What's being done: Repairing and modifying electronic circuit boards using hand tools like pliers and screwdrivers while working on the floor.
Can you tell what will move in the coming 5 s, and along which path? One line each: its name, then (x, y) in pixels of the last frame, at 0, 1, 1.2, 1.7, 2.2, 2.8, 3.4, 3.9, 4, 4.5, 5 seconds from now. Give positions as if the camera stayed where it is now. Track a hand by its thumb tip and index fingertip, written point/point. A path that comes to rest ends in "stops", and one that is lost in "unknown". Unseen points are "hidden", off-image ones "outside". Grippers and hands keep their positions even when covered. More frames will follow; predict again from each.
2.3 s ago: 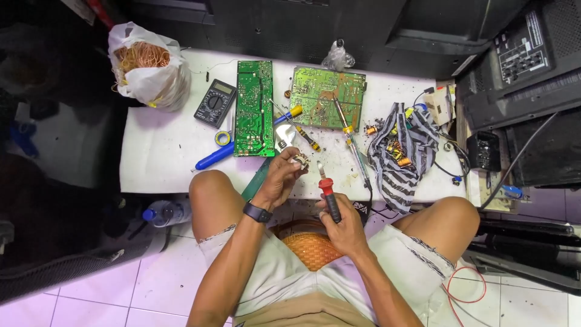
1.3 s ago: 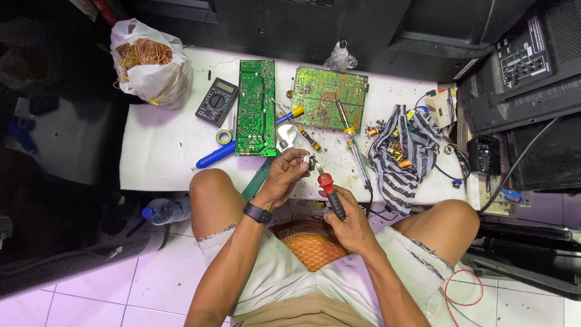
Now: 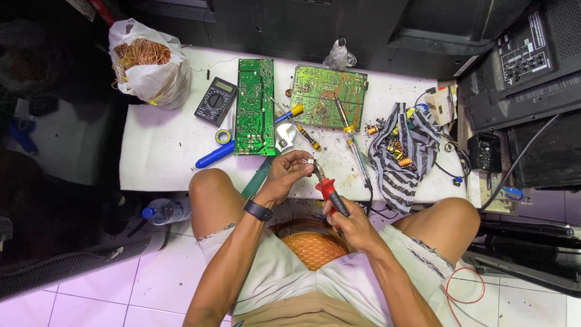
left hand: (313, 166)/(311, 157) (306, 172)/(307, 177) (303, 172)/(305, 178) (303, 165)/(308, 177) (311, 168)/(310, 178) (307, 165)/(305, 179) (309, 168)/(307, 178) (312, 170)/(308, 177) (312, 169)/(309, 178) (305, 161)/(307, 165) (309, 163)/(306, 160)
right hand: (331, 220)/(325, 214) (332, 228)/(328, 224) (330, 227)/(325, 223) (328, 229)/(319, 215) (330, 226)/(324, 206) (325, 224)/(319, 203) (330, 223)/(325, 215) (332, 222)/(329, 212) (331, 222)/(327, 212) (327, 227)/(321, 207) (325, 220)/(318, 196)

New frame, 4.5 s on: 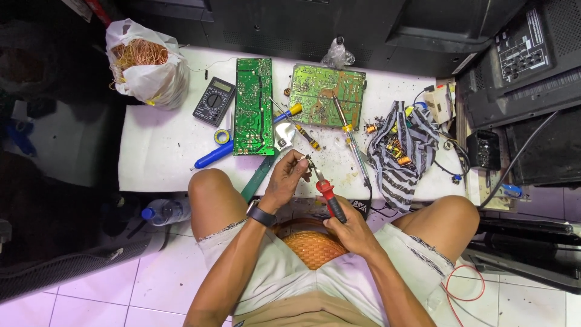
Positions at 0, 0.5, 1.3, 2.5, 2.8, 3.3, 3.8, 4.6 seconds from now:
red and black cutting pliers: (326, 190) (327, 187) (327, 185) (331, 196) (355, 188) (331, 188) stops
left hand: (305, 161)/(307, 164) (308, 162)/(305, 160) (308, 159)/(307, 158) (301, 158)/(314, 162) (295, 160)/(304, 158) (306, 164)/(309, 160) (310, 168)/(308, 159) (313, 171)/(309, 161)
right hand: (326, 226)/(321, 206) (324, 219)/(318, 195) (326, 219)/(322, 203) (340, 227)/(319, 206) (347, 221)/(339, 196) (326, 225)/(318, 197) (326, 225)/(316, 196) (329, 225)/(320, 201)

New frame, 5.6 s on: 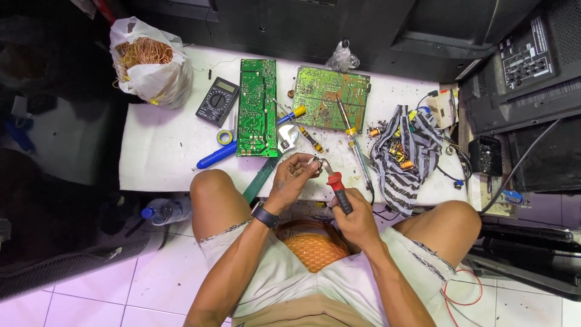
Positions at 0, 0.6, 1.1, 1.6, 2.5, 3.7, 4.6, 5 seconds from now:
red and black cutting pliers: (337, 183) (331, 187) (333, 183) (378, 177) (406, 175) (332, 190) stops
left hand: (317, 163)/(316, 159) (314, 164)/(315, 161) (316, 164)/(310, 156) (307, 149)/(312, 144) (301, 154)/(312, 145) (315, 166)/(314, 155) (321, 175)/(315, 160) (321, 178)/(315, 165)
right hand: (338, 208)/(334, 206) (324, 215)/(319, 198) (331, 209)/(323, 197) (364, 201)/(361, 182) (396, 200)/(389, 170) (330, 222)/(327, 200) (337, 225)/(331, 210) (336, 221)/(341, 198)

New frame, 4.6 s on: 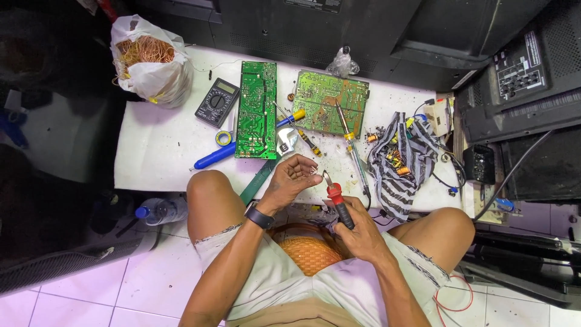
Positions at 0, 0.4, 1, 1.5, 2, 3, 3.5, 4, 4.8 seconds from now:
red and black cutting pliers: (336, 194) (334, 193) (337, 195) (346, 197) (346, 201) (336, 204) (335, 201) (333, 198) (331, 196)
left hand: (321, 179)/(314, 164) (321, 182)/(314, 168) (325, 183)/(322, 170) (314, 167)/(317, 159) (318, 173)/(311, 165) (324, 175)/(316, 160) (326, 178)/(319, 162) stops
right hand: (335, 229)/(329, 214) (334, 225)/(340, 202) (337, 216)/(333, 206) (339, 217)/(334, 206) (337, 216)/(334, 208) (328, 222)/(332, 210) (328, 221)/(328, 216) (335, 228)/(331, 207) (334, 232)/(330, 200)

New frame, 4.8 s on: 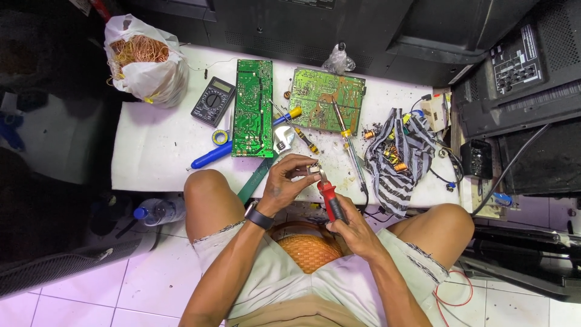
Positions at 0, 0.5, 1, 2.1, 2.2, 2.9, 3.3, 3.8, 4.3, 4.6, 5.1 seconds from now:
red and black cutting pliers: (328, 193) (323, 184) (309, 179) (292, 179) (296, 180) (310, 191) (315, 192) (314, 191) (321, 175) (321, 176) (320, 181)
small transformer component: (315, 169) (316, 160) (302, 153) (280, 154) (285, 155) (300, 168) (305, 169) (301, 168) (311, 151) (307, 152) (304, 157)
left hand: (320, 178)/(315, 159) (341, 203)/(326, 173) (318, 186)/(324, 176) (300, 184)/(303, 180) (306, 184)/(307, 182) (313, 177)/(308, 175) (301, 174)/(308, 165) (296, 168)/(306, 161) (308, 153)/(310, 140) (301, 152)/(306, 140) (303, 152)/(309, 144)
right hand: (331, 229)/(328, 198) (310, 208)/(319, 196) (297, 225)/(315, 184) (287, 236)/(303, 191) (287, 240)/(310, 192) (307, 237)/(311, 191) (311, 236)/(314, 186) (310, 227)/(306, 199) (308, 197)/(306, 176) (315, 204)/(307, 179) (319, 206)/(311, 193)

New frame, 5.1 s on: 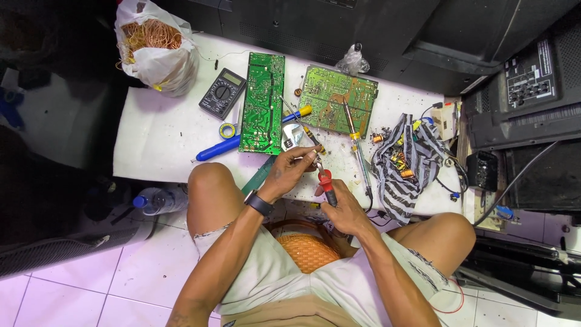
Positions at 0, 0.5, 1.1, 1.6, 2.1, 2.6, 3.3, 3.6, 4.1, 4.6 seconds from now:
red and black cutting pliers: (326, 183) (326, 180) (329, 171) stops
small transformer component: (314, 158) (299, 145) (264, 132) (279, 147) (271, 141) (274, 144) (306, 175) (320, 191) (324, 175) (332, 196)
green-handled adjustable wrench: (271, 162) (271, 162) (271, 162) (277, 165) (281, 171) (317, 204) (358, 278) (374, 268) (372, 245) (373, 232)
left hand: (314, 153)/(320, 145) (292, 140)/(303, 137) (254, 128)/(265, 121) (271, 137)/(284, 135) (261, 137)/(273, 132) (266, 137)/(278, 133) (303, 165)/(309, 165) (320, 185)/(321, 175) (321, 164)/(328, 162) (334, 184)/(336, 193)
right hand: (324, 208)/(317, 195) (324, 203)/(324, 191) (280, 173)/(282, 165) (262, 182)/(266, 190) (275, 189)/(274, 176) (320, 221)/(319, 197) (366, 307)/(355, 270) (381, 294)/(374, 259) (373, 268)/(374, 235) (374, 255)/(377, 224)

